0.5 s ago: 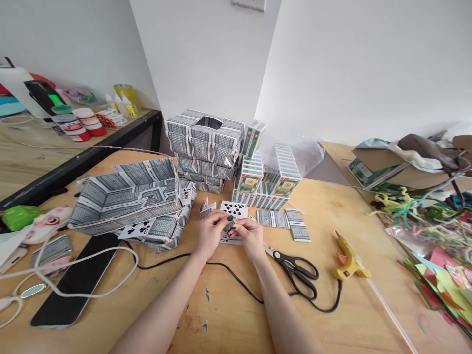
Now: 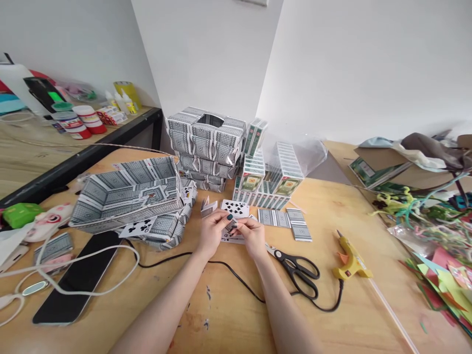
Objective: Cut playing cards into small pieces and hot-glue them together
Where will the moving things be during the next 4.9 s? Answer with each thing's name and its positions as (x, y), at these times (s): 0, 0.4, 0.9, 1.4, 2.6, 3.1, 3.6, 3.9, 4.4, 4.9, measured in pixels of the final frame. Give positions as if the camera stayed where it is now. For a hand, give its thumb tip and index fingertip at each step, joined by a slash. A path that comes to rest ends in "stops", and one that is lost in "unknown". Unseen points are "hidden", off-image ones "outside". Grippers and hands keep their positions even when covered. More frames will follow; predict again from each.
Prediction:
face playing card: (235, 237) (235, 237) (247, 226) stops
left hand: (231, 217)/(232, 221) (230, 216)/(230, 222) (229, 214)/(230, 219) (237, 221)/(238, 216) (226, 213)/(228, 219) (232, 214)/(236, 220) (226, 214)/(226, 227) (222, 212)/(223, 225) (229, 211)/(233, 214) (227, 211)/(228, 221)
right hand: (235, 223)/(234, 225) (234, 221)/(235, 225) (227, 225)/(227, 231) (231, 225)/(231, 236) (225, 227)/(229, 243) (231, 222)/(232, 235) (229, 228)/(230, 235) (230, 235)/(225, 239) (232, 222)/(227, 225) (238, 219)/(233, 236)

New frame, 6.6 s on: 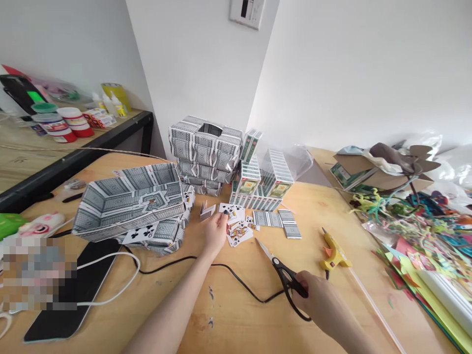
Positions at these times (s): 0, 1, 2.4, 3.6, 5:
small folded playing-card piece: (227, 210) (235, 220) stops
black-handled scissors: (284, 274) (254, 258) (251, 252) stops
right hand: (297, 290)/(297, 291) (252, 262)/(251, 279) (251, 254)/(248, 273) (249, 256)/(248, 273) (249, 257)/(249, 275)

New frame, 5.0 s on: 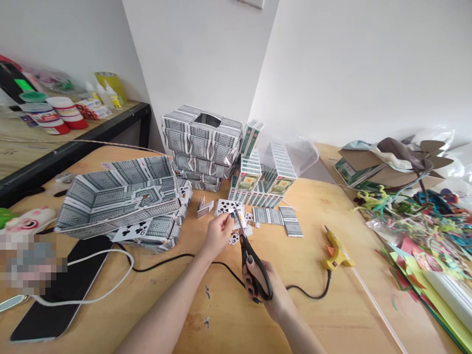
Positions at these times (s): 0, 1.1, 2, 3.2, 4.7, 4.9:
black-handled scissors: (250, 258) (251, 257) (264, 275) hidden (291, 267) (291, 267)
left hand: (232, 218)/(226, 229) (233, 219)/(227, 229) (228, 212)/(230, 218) (232, 215)/(229, 212) (226, 212)/(229, 216) (224, 214)/(229, 217)
right hand: (247, 257)/(247, 276) (247, 257)/(249, 277) (265, 276)/(261, 297) (262, 241)/(258, 241) (234, 197)/(227, 199) (257, 213)/(253, 213)

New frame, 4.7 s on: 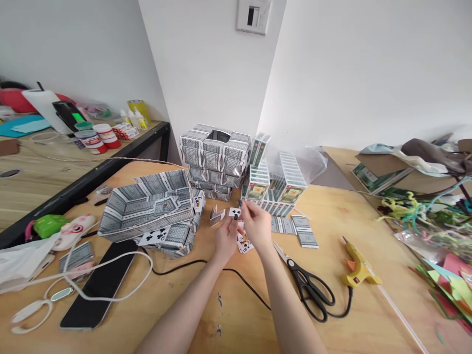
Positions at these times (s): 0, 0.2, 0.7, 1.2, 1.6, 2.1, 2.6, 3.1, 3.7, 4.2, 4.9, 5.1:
small folded playing-card piece: (240, 225) (246, 226) (260, 229) (258, 230) (250, 227) (252, 228) (243, 223) (245, 223) (243, 225) (243, 226) (241, 228) (241, 229)
face playing card: (245, 243) (245, 243) (245, 243) (253, 241) (252, 250) stops
left hand: (237, 220)/(240, 224) (235, 222)/(240, 225) (253, 246)/(250, 233) (250, 240)/(251, 235) (248, 229)/(251, 224) (250, 236)/(248, 222) (245, 229)/(245, 218) (246, 233)/(247, 219) (243, 227)/(244, 217) (241, 222)/(241, 218) stops
right hand: (243, 206)/(237, 207) (268, 221)/(264, 221) (264, 232)/(263, 223) (258, 233)/(260, 222) (253, 229)/(256, 221) (259, 223)/(254, 225) (247, 238)/(244, 220) (246, 237)/(245, 224) (247, 235)/(245, 222) (249, 230)/(243, 226) (243, 233)/(240, 230) (242, 235)/(240, 238)

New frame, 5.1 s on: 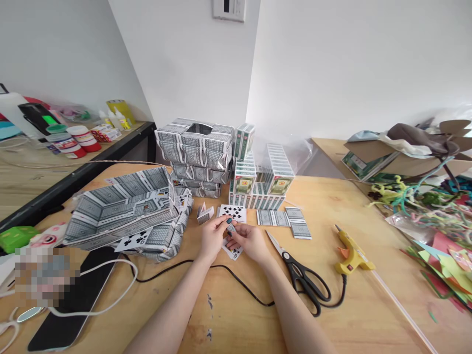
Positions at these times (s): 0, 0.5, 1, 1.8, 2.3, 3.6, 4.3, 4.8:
right hand: (231, 232)/(230, 235) (233, 229)/(230, 235) (233, 229)/(227, 231) (229, 232)/(229, 237) (230, 232)/(233, 243) (243, 221)/(237, 223) (235, 228)/(231, 239) (236, 230)/(235, 239)

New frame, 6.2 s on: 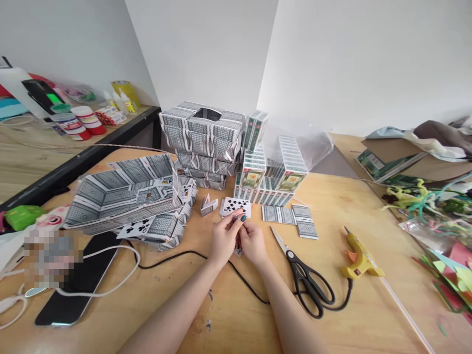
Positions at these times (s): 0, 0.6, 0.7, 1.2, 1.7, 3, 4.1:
left hand: (242, 219)/(243, 212) (240, 218)/(243, 213) (241, 218)/(243, 214) (237, 213)/(243, 214) (244, 218)/(244, 219) (237, 213)/(247, 215) (238, 216)/(241, 229)

